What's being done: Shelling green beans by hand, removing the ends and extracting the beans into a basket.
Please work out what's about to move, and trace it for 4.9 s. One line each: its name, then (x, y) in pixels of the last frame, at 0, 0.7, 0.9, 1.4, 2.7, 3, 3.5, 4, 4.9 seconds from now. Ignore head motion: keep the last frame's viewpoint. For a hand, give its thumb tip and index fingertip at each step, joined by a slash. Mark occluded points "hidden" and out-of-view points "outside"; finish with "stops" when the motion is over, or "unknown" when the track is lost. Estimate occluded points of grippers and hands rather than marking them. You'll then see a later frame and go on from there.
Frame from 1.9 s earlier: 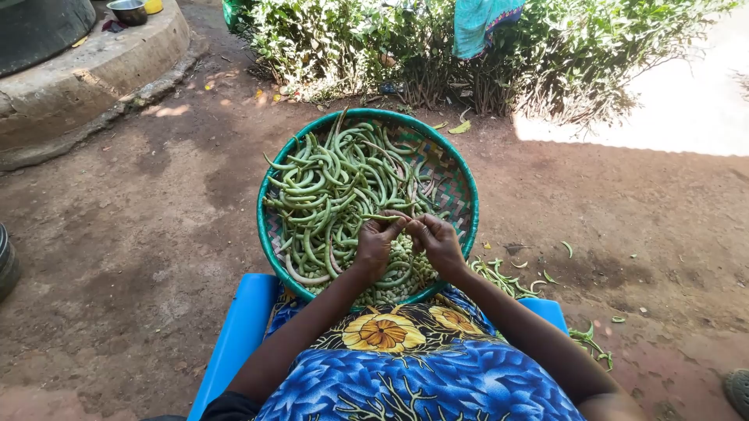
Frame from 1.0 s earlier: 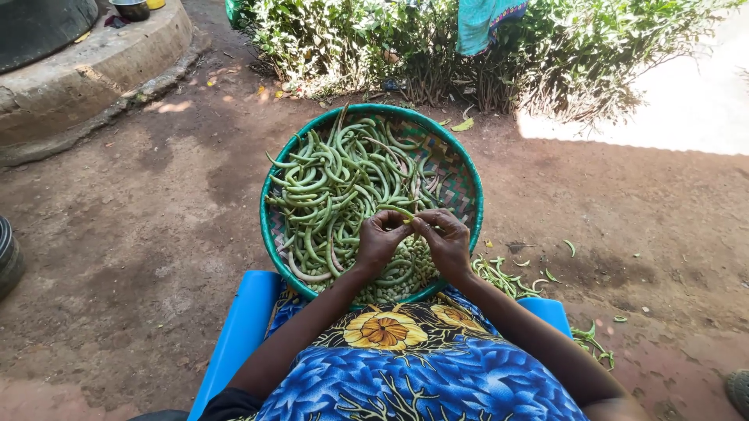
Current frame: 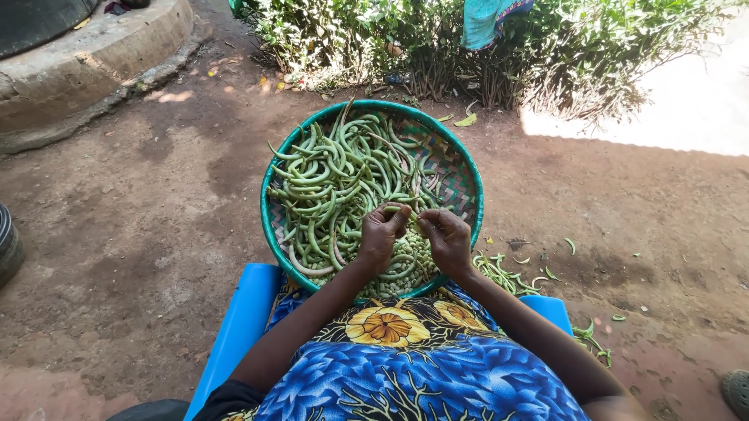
green bean pod: (398, 208) (400, 206) (403, 206) (408, 212) (400, 209) (404, 210) (409, 214) stops
left hand: (409, 207)/(409, 211) (411, 206)/(408, 209) (415, 206)/(409, 210) (420, 212)/(414, 218) (411, 212)/(406, 211) (411, 210)/(407, 213) (418, 215)/(412, 218) (426, 225)/(423, 226) (414, 211)/(413, 221)

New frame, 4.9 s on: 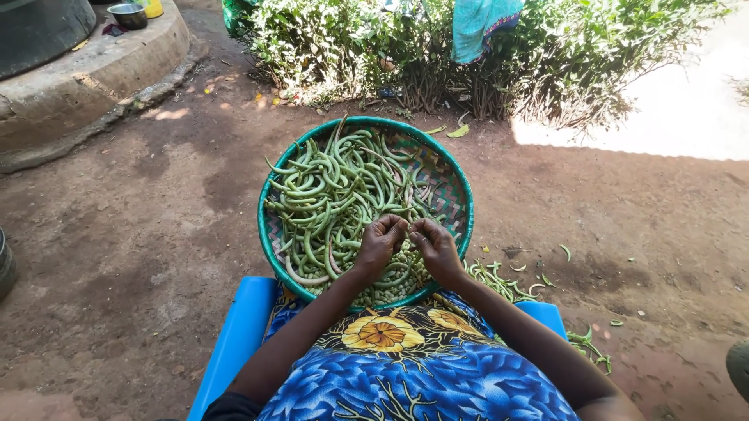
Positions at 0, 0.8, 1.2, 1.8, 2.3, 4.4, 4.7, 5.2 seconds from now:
green bean pod: (407, 226) (411, 229) (401, 224) (424, 220) (417, 231) hidden (496, 46) hidden
left hand: (407, 220)/(406, 229) (411, 233)/(410, 231) (395, 223)/(405, 209) (419, 234)/(417, 223) (414, 220)/(407, 225) (420, 270)/(413, 262) (427, 260)/(416, 257) (417, 231)/(416, 234)
right hand: (412, 230)/(408, 232) (422, 224)/(415, 226) (409, 229)/(404, 222) (424, 221)/(425, 208) (405, 234)/(407, 220) (713, 188)/(713, 162) (466, 156)/(487, 120) (407, 180)/(405, 181)

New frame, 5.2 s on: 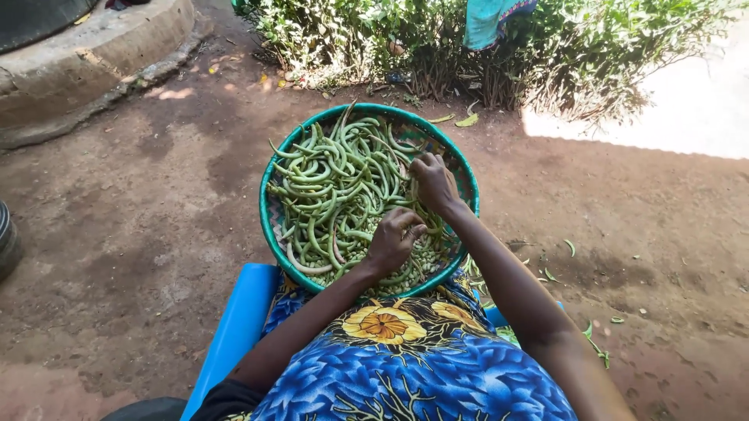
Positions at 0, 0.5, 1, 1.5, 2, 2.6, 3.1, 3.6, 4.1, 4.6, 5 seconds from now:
green bean pod: hidden (408, 209) (408, 191) (404, 191) (407, 217) (409, 216) (397, 212) (409, 209) (394, 222) (404, 216) (401, 218)
left hand: (424, 222)/(422, 226) (401, 203)/(405, 203) (406, 207)/(410, 215) (406, 205)/(409, 214) (406, 214)/(409, 220) (415, 222)/(411, 217) (405, 226)/(410, 217) (426, 217)/(412, 226) (409, 222)/(411, 227) (412, 213)/(420, 215) (417, 216)/(409, 217)
right hand: (415, 170)/(413, 171) (430, 206)/(423, 207) (411, 225)/(413, 235) (414, 222)/(406, 235) (409, 225)/(408, 234) (423, 220)/(418, 233) (415, 218)/(415, 210) (418, 223)/(417, 229) (423, 220)/(416, 227) (426, 213)/(424, 210) (421, 221)/(418, 219)

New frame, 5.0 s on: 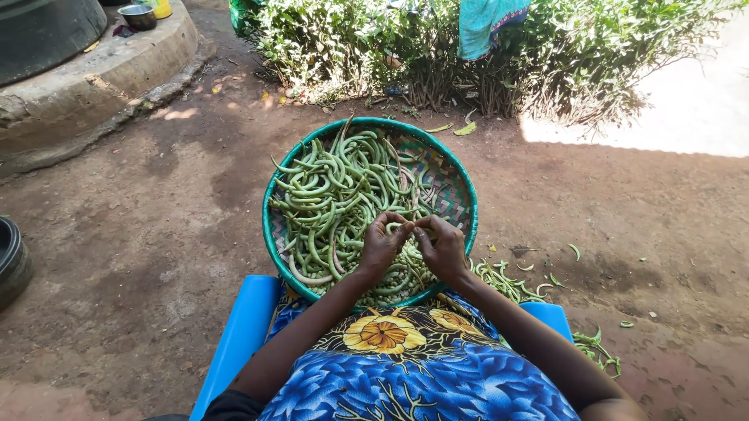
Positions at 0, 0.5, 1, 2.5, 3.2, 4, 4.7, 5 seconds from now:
green bean pod: (397, 225) (402, 223) (399, 226) (408, 217) (405, 221) (647, 133) hidden hidden
left hand: (412, 222)/(404, 224) (413, 219)/(409, 226) (412, 223)/(412, 228) (404, 218)/(413, 232) (409, 218)/(409, 229) (422, 259)/(418, 247) (421, 244)/(417, 246) (400, 212)/(388, 204)
right hand: (416, 227)/(414, 225) (419, 225)/(415, 228) (420, 226)/(416, 228) (413, 226)/(413, 221) (411, 233)/(410, 233) (627, 149)/(608, 151) (385, 200)/(396, 201) (395, 192)/(398, 193)

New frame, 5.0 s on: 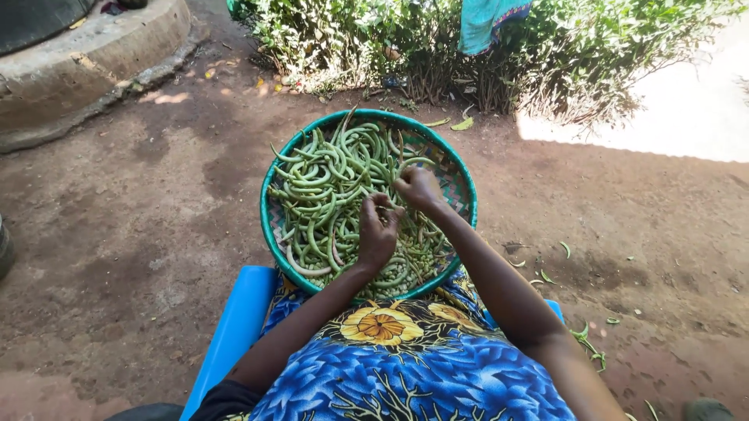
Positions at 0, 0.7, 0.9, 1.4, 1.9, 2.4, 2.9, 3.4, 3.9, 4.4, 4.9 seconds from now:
green bean pod: (412, 161) (392, 193) (389, 197) (393, 223) (378, 213) (380, 219) (391, 224) (383, 214) (391, 203) (391, 217) (393, 213)
left hand: (399, 207)/(388, 199) (396, 202)/(398, 206) (394, 203)/(398, 208) (388, 200)/(400, 202) (405, 213)/(399, 212) (405, 216)/(400, 212) (406, 212)/(407, 216) (401, 211)/(399, 215) (399, 206)/(395, 206) (382, 197)/(392, 208) (403, 211)/(397, 215)
right hand: (394, 186)/(396, 188) (398, 216)/(394, 234) (401, 217)/(392, 233) (394, 225)/(390, 229) (407, 219)/(405, 212) (397, 227)/(393, 218) (407, 220)/(398, 225) (408, 217)/(395, 210) (404, 214)/(406, 208) (400, 219)/(398, 224) (403, 215)/(406, 218)

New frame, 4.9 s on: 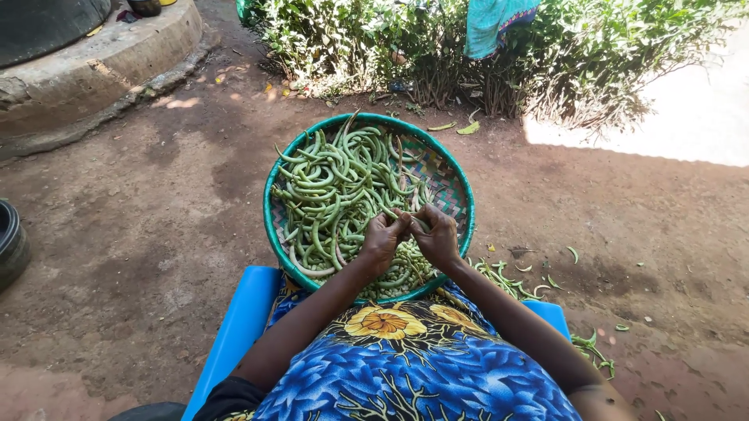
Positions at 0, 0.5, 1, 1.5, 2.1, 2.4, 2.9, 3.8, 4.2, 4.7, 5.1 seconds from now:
right hand: (407, 217)/(410, 221) (413, 213)/(404, 200) (402, 221)/(406, 223) (408, 218)/(405, 225) (409, 214)/(408, 214) (403, 219)/(401, 217) (405, 220)/(403, 225) (408, 210)/(409, 217) stops

